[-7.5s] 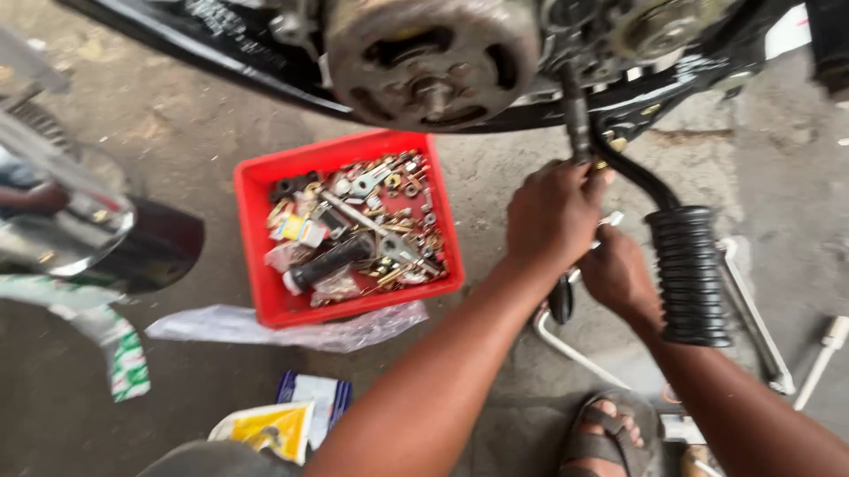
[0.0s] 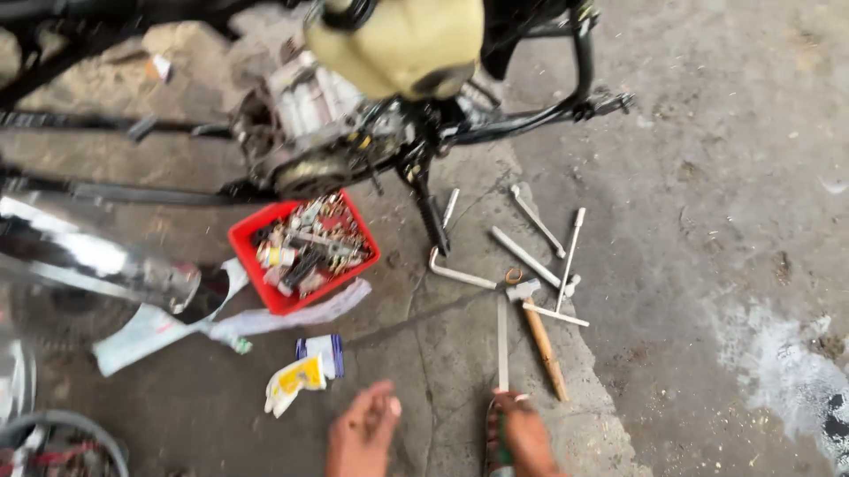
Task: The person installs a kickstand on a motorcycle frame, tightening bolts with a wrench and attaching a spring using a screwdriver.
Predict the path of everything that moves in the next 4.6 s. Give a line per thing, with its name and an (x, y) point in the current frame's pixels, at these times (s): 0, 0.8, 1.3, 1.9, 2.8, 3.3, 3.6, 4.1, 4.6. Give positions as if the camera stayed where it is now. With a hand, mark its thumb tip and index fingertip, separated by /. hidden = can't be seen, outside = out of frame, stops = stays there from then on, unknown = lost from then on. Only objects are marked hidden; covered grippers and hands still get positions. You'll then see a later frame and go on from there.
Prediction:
black metal kickstand: (427, 212) (454, 246) (435, 258) (481, 198) (489, 193) stops
green-handled screwdriver: (503, 371) (477, 305) (460, 302) (545, 212) (436, 254) (433, 266) (436, 263) (440, 242) (438, 234)
brass-colored coil spring: hidden (413, 222) (410, 221) (434, 222) (415, 199) (422, 203) (426, 203) (430, 209) (432, 209)
left hand: (398, 407)/(389, 388) (432, 223)/(417, 225) (423, 220)/(412, 230) (426, 211)/(431, 224) (424, 201)/(429, 204) (427, 202)/(433, 205) (430, 204)/(433, 207) (438, 212)/(444, 210) (444, 211)/(447, 210)
right hand: (501, 395)/(496, 398) (468, 292)/(461, 296) (457, 287)/(450, 301) (535, 204)/(530, 204) (441, 282)/(432, 279) (432, 277)/(425, 282) (432, 273)/(427, 276) (426, 265)/(420, 265) (421, 262)/(416, 262)

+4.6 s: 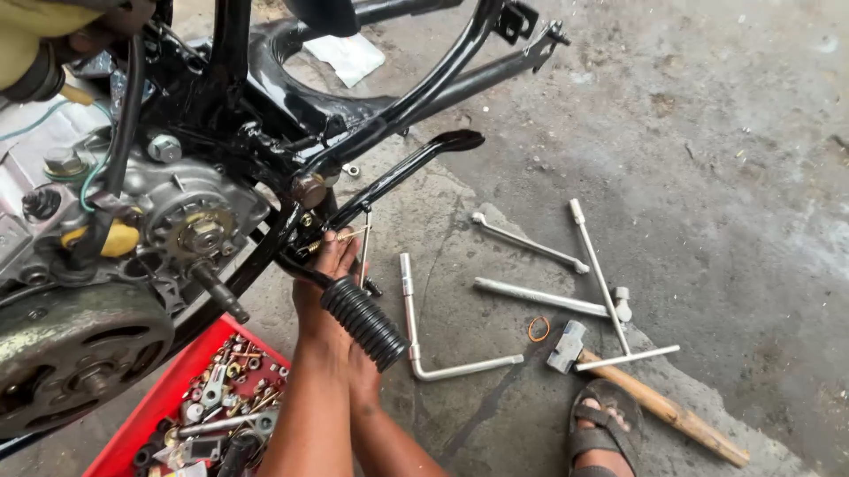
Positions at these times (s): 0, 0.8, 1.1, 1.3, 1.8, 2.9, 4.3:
green-handled screwdriver: (362, 276) (350, 278) (351, 275) (338, 291) (318, 319) (398, 210) (520, 377)
brass-colored coil spring: (322, 244) (319, 251) (321, 248) (311, 243) (347, 247) stops
left hand: (325, 235)/(339, 231) (313, 243)/(336, 244) (312, 246)/(333, 245) (297, 241)/(319, 241) (388, 252)/(406, 261) (424, 311)/(403, 315) (424, 296)/(398, 300)
right hand: (357, 331)/(352, 334) (363, 321)/(352, 321) (360, 317)/(347, 316) (358, 319)/(361, 311) (399, 318)/(406, 331) (479, 241)/(511, 250) (571, 415)/(566, 402)

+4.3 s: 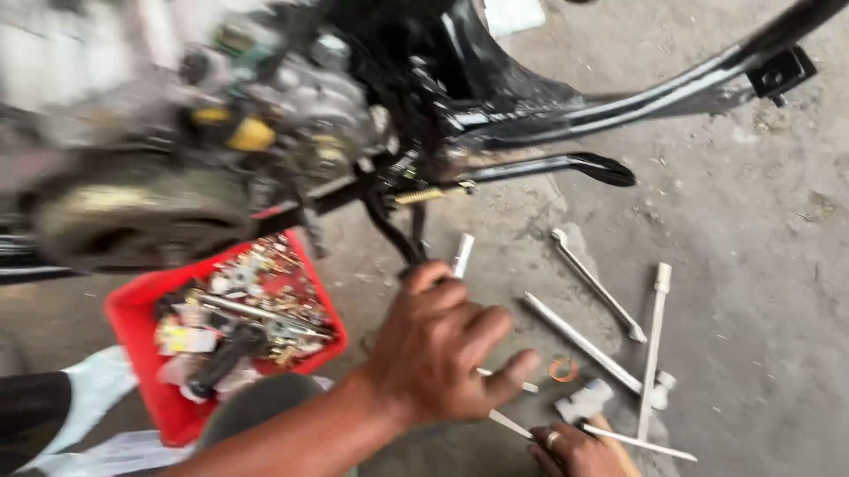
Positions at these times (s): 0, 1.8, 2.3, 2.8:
green-handled screwdriver: (531, 436) hidden hidden outside

